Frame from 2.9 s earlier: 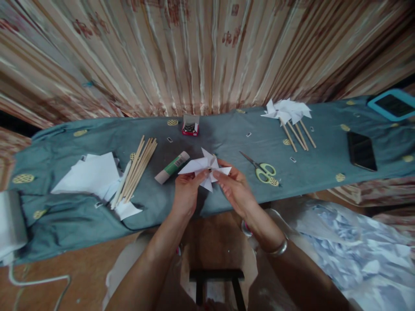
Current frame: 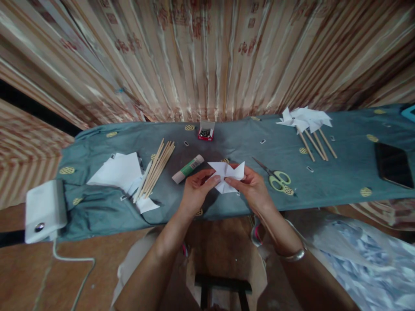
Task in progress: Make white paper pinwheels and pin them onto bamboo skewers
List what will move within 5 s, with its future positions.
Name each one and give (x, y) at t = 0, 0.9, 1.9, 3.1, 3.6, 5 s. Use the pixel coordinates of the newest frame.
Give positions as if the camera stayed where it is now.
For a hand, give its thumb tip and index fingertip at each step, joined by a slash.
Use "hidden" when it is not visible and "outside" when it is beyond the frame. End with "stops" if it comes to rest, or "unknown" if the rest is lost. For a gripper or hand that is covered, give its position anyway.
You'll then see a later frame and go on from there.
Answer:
white paper pinwheel: (224, 177) (237, 176) (241, 196) (248, 186) (248, 179) (218, 202)
bamboo skewer: hidden hidden (226, 200) (231, 201) (225, 207) (216, 251)
left hand: (221, 176)/(220, 175) (166, 163)/(168, 161) (233, 197)/(231, 197) (236, 202)/(230, 205) (235, 199)/(228, 209) (222, 234)/(218, 226)
right hand: (226, 179)/(229, 169) (239, 178)/(241, 168) (250, 199)/(254, 179) (259, 192)/(266, 164) (251, 181)/(253, 170) (219, 203)/(222, 195)

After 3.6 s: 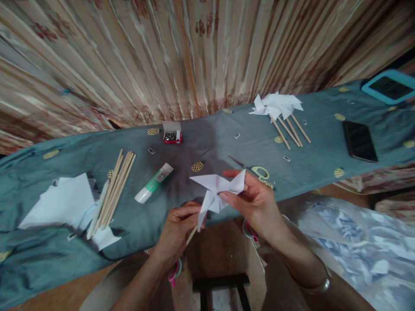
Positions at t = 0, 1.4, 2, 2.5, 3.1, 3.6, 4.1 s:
white paper pinwheel: (217, 191) (194, 215) (197, 212) (196, 214) (196, 213) (195, 214) (194, 218)
bamboo skewer: (196, 228) (194, 279) (198, 274) (199, 275) (205, 271) (197, 278) (199, 281)
left hand: (208, 215)/(200, 228) (198, 258)/(196, 245) (200, 255)/(197, 243) (200, 254)/(198, 244) (202, 256)/(201, 242) (199, 256)/(197, 245) (203, 276)/(201, 257)
right hand: (220, 194)/(224, 177) (196, 216)/(198, 207) (196, 213)/(199, 203) (196, 213)/(198, 207) (195, 214)/(197, 205) (194, 217)/(196, 207) (189, 219)/(194, 212)

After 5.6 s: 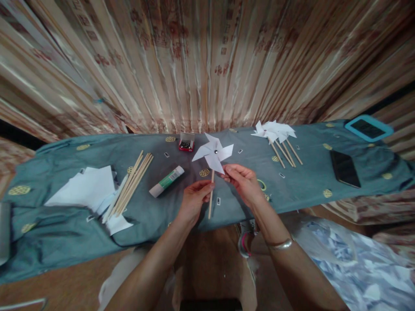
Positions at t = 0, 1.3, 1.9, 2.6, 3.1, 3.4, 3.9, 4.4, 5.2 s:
white paper pinwheel: (215, 152) (214, 154) (214, 154) (222, 156) (219, 156) (217, 154) (215, 153) (224, 158) (224, 159)
bamboo skewer: (212, 185) (210, 187) (210, 186) (213, 189) (214, 188) (213, 186) (211, 185) (216, 192) (216, 192)
left hand: (218, 185)/(213, 185) (215, 187)/(211, 187) (215, 187)/(210, 186) (219, 190)/(214, 189) (220, 191)/(213, 187) (218, 188)/(213, 186) (216, 187)/(211, 185) (223, 193)/(217, 190) (222, 194)/(217, 190)
right hand: (225, 168)/(223, 168) (234, 162)/(234, 162) (225, 169)/(223, 170) (236, 161)/(237, 159) (235, 162)/(236, 167) (230, 166)/(229, 171) (221, 173)/(221, 180) (247, 153)/(247, 148) (243, 156)/(243, 152)

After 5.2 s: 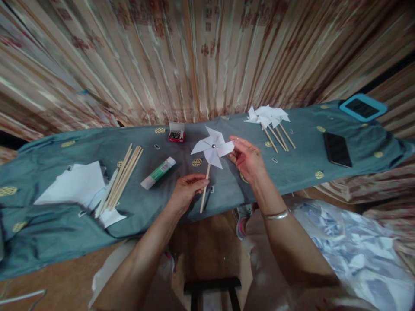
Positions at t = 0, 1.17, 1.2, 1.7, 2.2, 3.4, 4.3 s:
white paper pinwheel: (213, 146) (202, 141) (202, 141) (201, 140) (203, 142) stops
bamboo skewer: (206, 181) (200, 175) (200, 175) (199, 174) (201, 176) stops
left hand: (212, 181)/(208, 178) (205, 176)/(201, 174) (205, 175)/(201, 174) (205, 175)/(201, 173) (207, 177)/(202, 176) stops
right hand: (232, 142)/(232, 139) (217, 152)/(219, 152) (217, 152)/(219, 152) (211, 158)/(211, 159) (223, 146)/(223, 148) stops

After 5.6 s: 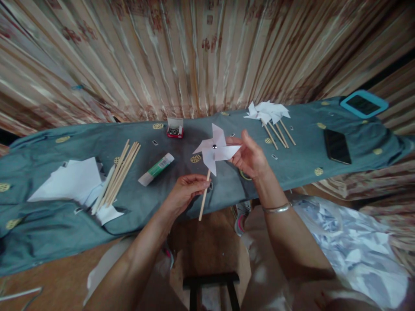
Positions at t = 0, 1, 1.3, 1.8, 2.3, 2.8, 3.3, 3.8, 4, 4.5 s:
white paper pinwheel: (215, 148) (208, 144) (204, 142) (195, 137) (192, 135) (196, 137) (211, 146) (210, 146) (210, 146) (207, 143)
bamboo skewer: (207, 184) (205, 180) (203, 177) (198, 171) (197, 170) (199, 174) (206, 185) (205, 183) (205, 182) (204, 180)
left hand: (213, 185)/(210, 182) (211, 180)/(207, 177) (209, 176)/(205, 174) (204, 172)/(199, 170) (202, 171)/(197, 169) (205, 173)/(200, 171) (213, 183)/(208, 181) (212, 182)/(208, 180) (212, 181)/(207, 179) (210, 178)/(206, 177)
right hand: (240, 128)/(226, 141) (219, 149)/(214, 142) (214, 152)/(210, 144) (211, 151)/(209, 149) (205, 156)/(203, 155) (217, 143)/(214, 144) (233, 132)/(224, 137) (226, 140)/(226, 136) (225, 142)/(225, 136) (219, 147)/(220, 139)

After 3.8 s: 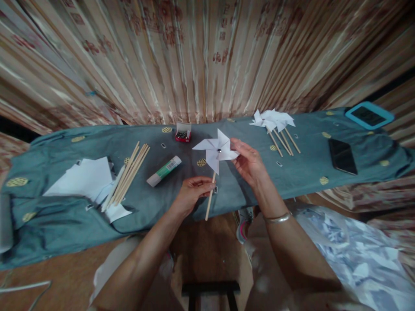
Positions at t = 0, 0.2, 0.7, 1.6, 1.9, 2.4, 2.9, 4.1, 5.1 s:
white paper pinwheel: (218, 150) (218, 150) (215, 147) (210, 143) (209, 143) stops
bamboo skewer: (212, 186) (212, 185) (210, 183) (208, 179) (208, 178) stops
left hand: (219, 185)/(214, 183) (219, 184)/(214, 183) (217, 182)/(212, 180) (215, 180)/(209, 176) (215, 180)/(210, 176) (215, 179)/(209, 176) (214, 179)/(209, 176) stops
right hand: (233, 145)/(233, 141) (232, 147)/(232, 141) (227, 152)/(227, 144) (217, 158)/(221, 150) (215, 159)/(218, 152) (211, 161)/(214, 155) (209, 162)/(211, 155) (215, 155)/(220, 154) (212, 161)/(211, 163)

